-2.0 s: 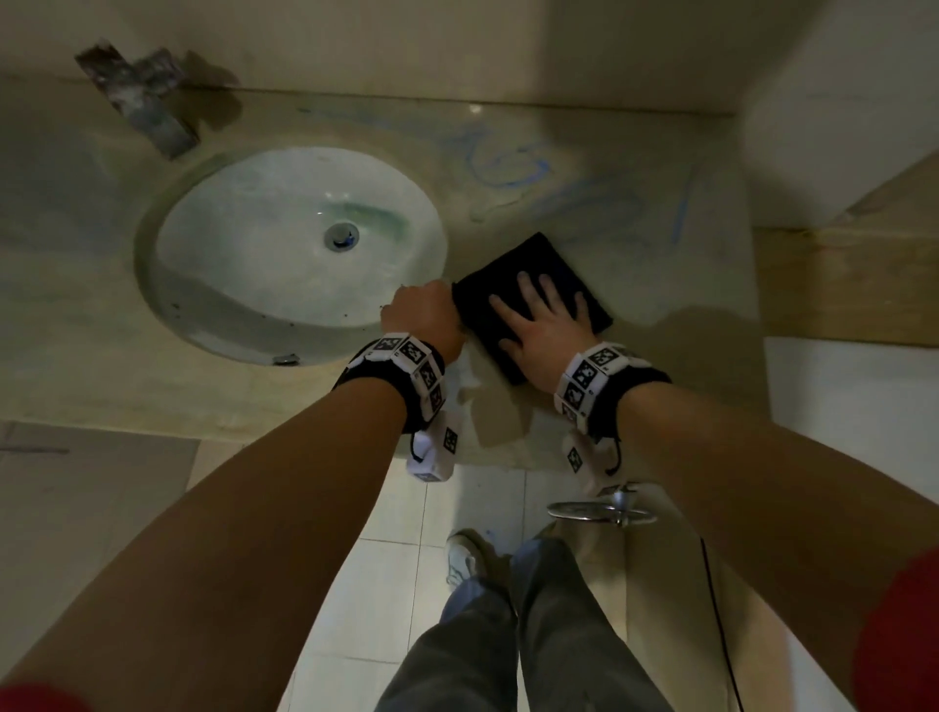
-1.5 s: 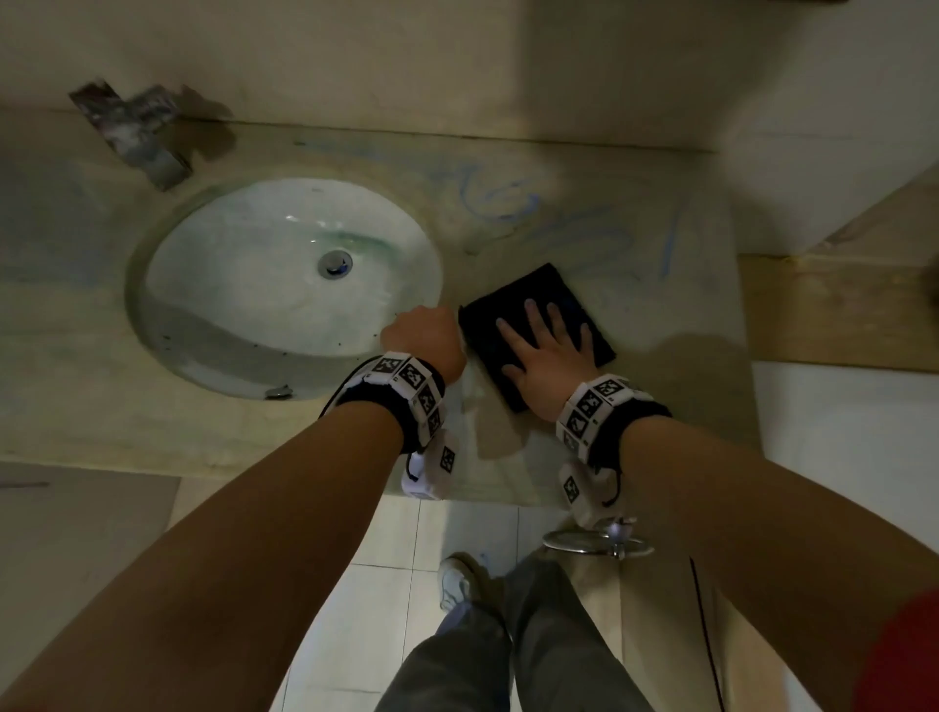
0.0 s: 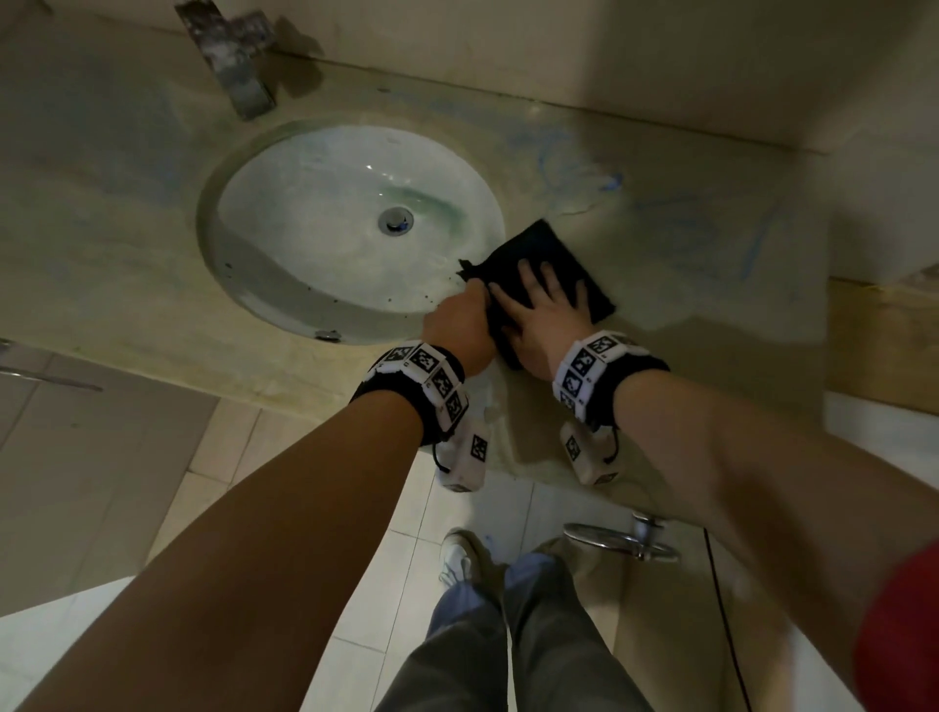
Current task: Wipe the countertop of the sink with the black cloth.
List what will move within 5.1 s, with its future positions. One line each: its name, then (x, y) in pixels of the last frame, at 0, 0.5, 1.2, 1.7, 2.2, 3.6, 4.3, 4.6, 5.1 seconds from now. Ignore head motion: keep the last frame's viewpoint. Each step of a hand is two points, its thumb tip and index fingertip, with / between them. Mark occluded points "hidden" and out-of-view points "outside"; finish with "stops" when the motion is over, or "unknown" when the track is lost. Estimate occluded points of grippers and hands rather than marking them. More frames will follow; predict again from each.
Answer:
black cloth: (537, 291) (615, 334) (768, 359) (772, 297) (685, 261) (654, 288) (642, 235) (671, 285) (758, 324)
left hand: (488, 323)/(483, 308) (498, 338)/(506, 318) (544, 312)/(546, 293) (553, 298)/(546, 268) (552, 299)/(547, 265) (551, 300)/(548, 264) (553, 300)/(550, 263) (554, 303)/(549, 268) (560, 276)/(547, 262)
right hand: (503, 325)/(492, 281) (581, 360)/(580, 314) (719, 370)/(744, 328) (722, 309)/(747, 270) (640, 284)/(648, 241) (620, 313)/(617, 268) (606, 260)/(608, 219) (633, 307)/(637, 265) (713, 334)/(737, 297)

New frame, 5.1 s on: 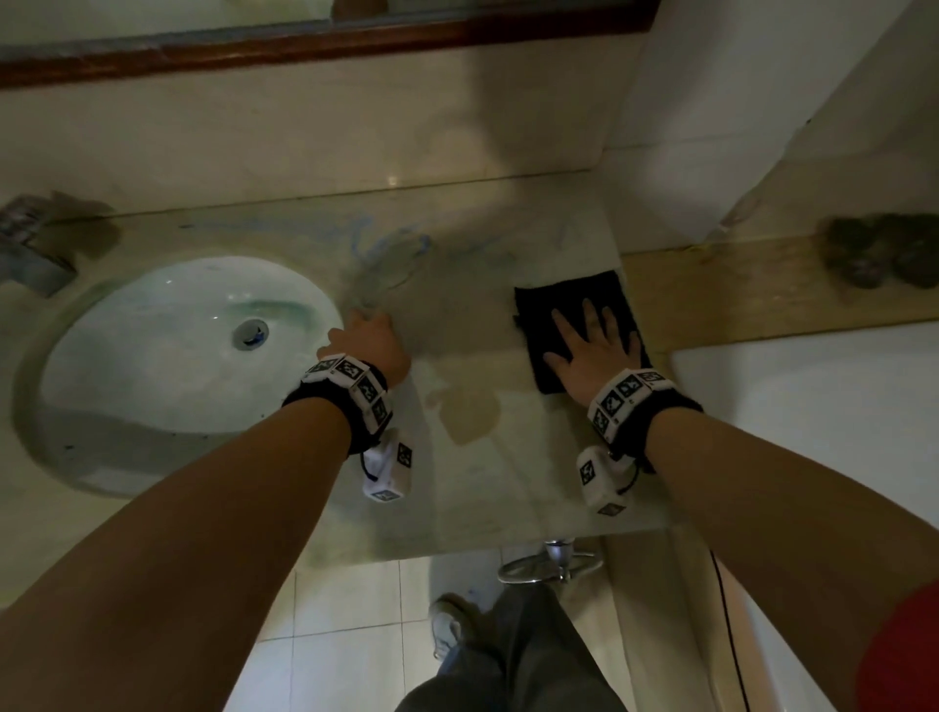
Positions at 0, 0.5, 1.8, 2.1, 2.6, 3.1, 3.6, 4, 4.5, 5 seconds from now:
black cloth: (580, 332) (589, 268) (469, 251) (516, 254) (563, 234) (493, 219) (429, 237) (420, 255) (499, 239) (437, 246)
left hand: (396, 349)/(384, 338) (398, 333)/(370, 309) (393, 333)/(371, 303) (396, 330)/(371, 303) (398, 328)/(372, 303) (395, 333)/(372, 304) (396, 335)/(371, 304) (395, 333)/(370, 301) (399, 336)/(371, 302) (361, 346)/(363, 309)
right hand: (547, 353)/(557, 313) (559, 284)/(577, 249) (441, 279)/(445, 240) (489, 280)/(494, 243) (531, 255)/(541, 221) (463, 242)/(471, 207) (404, 264)/(405, 228) (399, 283)/(396, 246) (472, 262)/(482, 228) (410, 271)/(414, 235)

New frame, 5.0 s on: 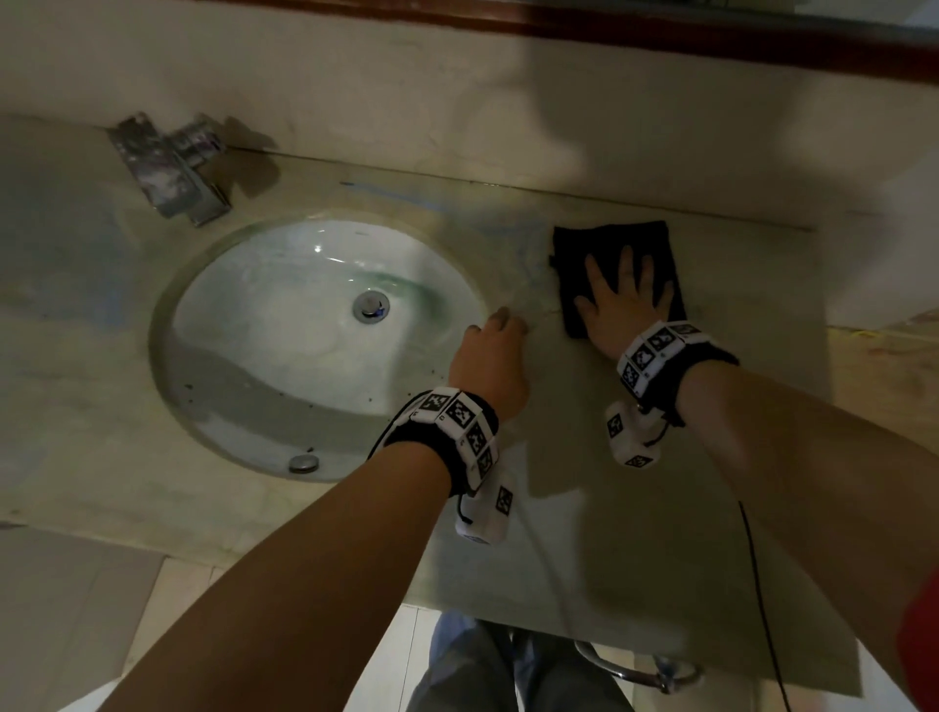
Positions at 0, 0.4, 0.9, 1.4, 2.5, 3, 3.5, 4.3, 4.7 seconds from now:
black cloth: (616, 279) (523, 293) (568, 315) (608, 316) (586, 271) (576, 264) (486, 223) (520, 262) (506, 255)
left hand: (514, 375)/(523, 332) (489, 372)/(493, 357) (493, 388)/(496, 365) (496, 378)/(504, 358) (503, 350)/(501, 295) (421, 287)/(446, 241) (389, 264)/(406, 215) (386, 272)/(406, 216) (297, 265)/(292, 211)
right hand: (578, 298)/(591, 257) (487, 320)/(491, 275) (539, 341)/(546, 295) (572, 339)/(583, 295) (541, 296)/(562, 248) (533, 281)/(560, 241) (448, 240)/(466, 200) (484, 282)/(505, 242) (464, 274)/(487, 233)

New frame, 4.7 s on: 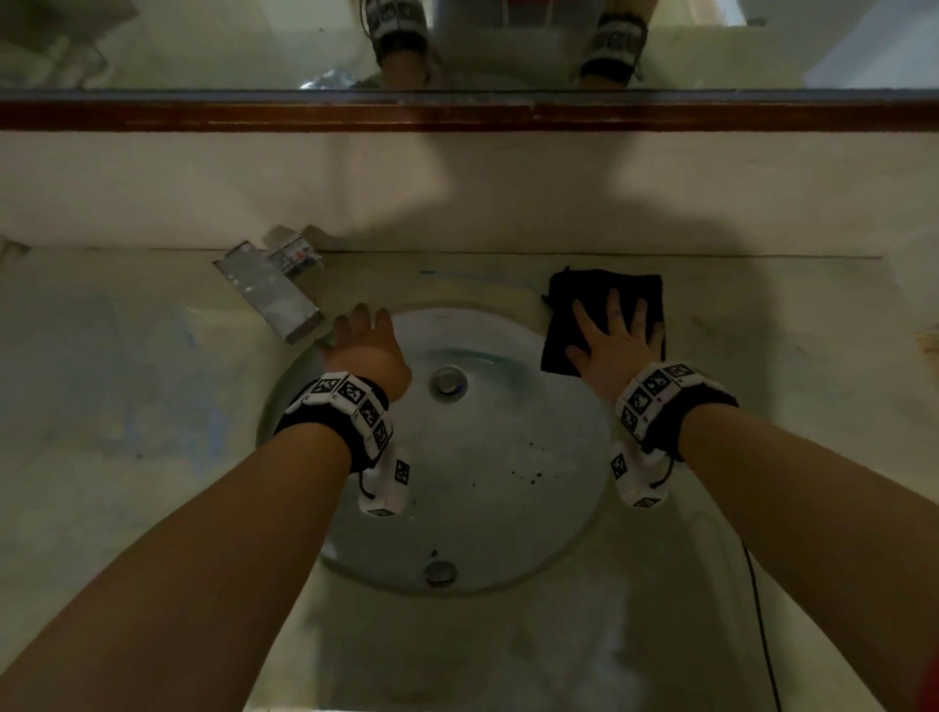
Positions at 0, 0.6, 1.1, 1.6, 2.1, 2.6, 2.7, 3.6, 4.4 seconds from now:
black cloth: (605, 323) (524, 292) (447, 286) (486, 291) (446, 274) (405, 292) (395, 290) (505, 300) (370, 292)
left hand: (397, 362)/(381, 308) (364, 368)/(355, 317) (360, 365)/(354, 316) (355, 369)/(354, 317) (278, 379)/(290, 343) (270, 369)/(289, 339) (269, 368)/(289, 336) (273, 369)/(288, 332) (270, 366)/(290, 327)
right hand: (565, 346)/(578, 303) (487, 325)/(496, 276) (414, 319)/(419, 266) (481, 322)/(464, 276) (447, 294)/(435, 264) (378, 318)/(364, 276) (364, 317)/(351, 274) (468, 326)/(470, 279) (329, 325)/(316, 279)

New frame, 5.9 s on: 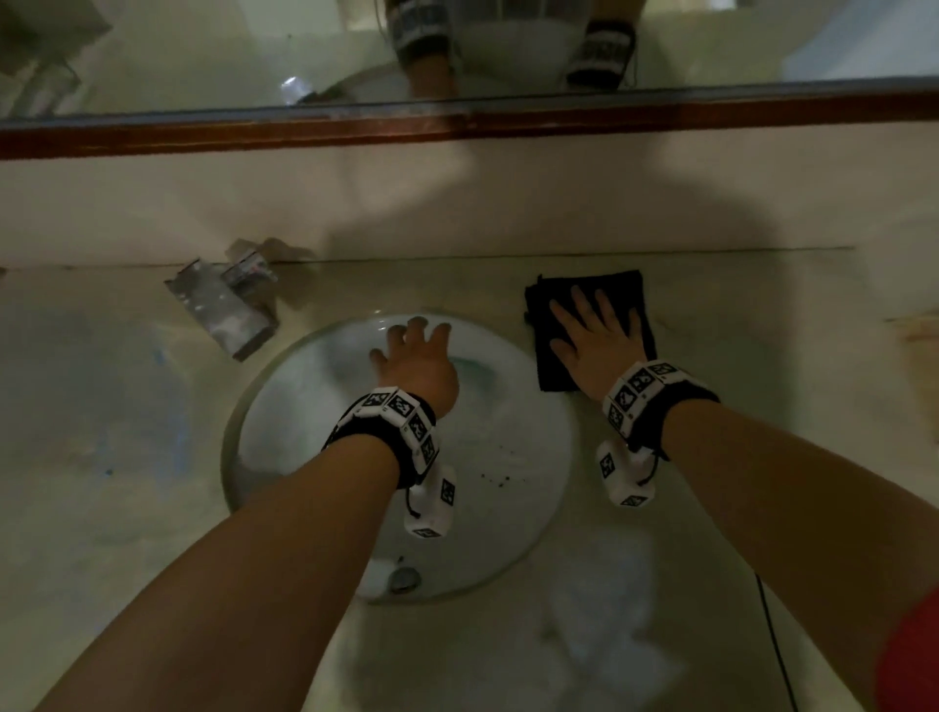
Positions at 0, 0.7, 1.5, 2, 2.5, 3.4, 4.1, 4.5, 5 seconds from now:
black cloth: (591, 330) (683, 329) (574, 306) (708, 317) (833, 326) (823, 378) (704, 370) (629, 378) (705, 379)
left hand: (446, 367)/(444, 323) (533, 341)/(516, 311) (529, 335)/(514, 304) (593, 357)/(581, 324) (616, 370)/(587, 326) (614, 384)/(592, 342) (585, 428)/(574, 359) (582, 418)/(567, 343) (581, 423)/(581, 352)
right hand: (552, 339)/(553, 302) (639, 331)/(648, 293) (538, 323)/(533, 284) (670, 328)/(665, 289) (788, 332)/(788, 292) (780, 392)/(787, 341) (664, 393)/(663, 338) (592, 409)/(580, 358) (677, 413)/(668, 354)

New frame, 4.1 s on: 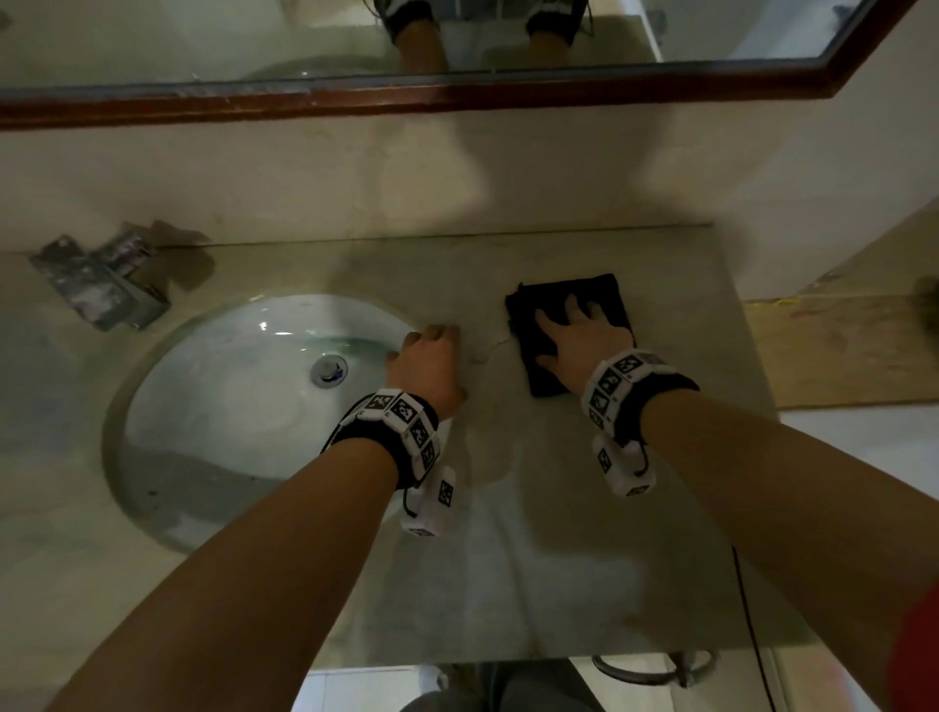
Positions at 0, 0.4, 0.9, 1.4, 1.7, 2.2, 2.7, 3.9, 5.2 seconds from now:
black cloth: (571, 335) (503, 344) (572, 344) (723, 391) (706, 432) (552, 443) (485, 475) (498, 476) (557, 596)
left hand: (462, 392)/(453, 329) (458, 383)/(444, 313) (458, 388)/(459, 321) (481, 421)/(476, 381) (470, 462)/(469, 420) (406, 520)/(411, 484) (400, 526)/(399, 503) (401, 514)/(403, 504) (448, 655)/(454, 588)
right hand: (535, 357)/(537, 308) (468, 375)/(459, 327) (545, 375)/(541, 323) (680, 408)/(693, 359) (659, 450)/(672, 396) (511, 469)/(517, 411) (450, 507)/(443, 447) (462, 514)/(461, 450) (509, 628)/(517, 552)

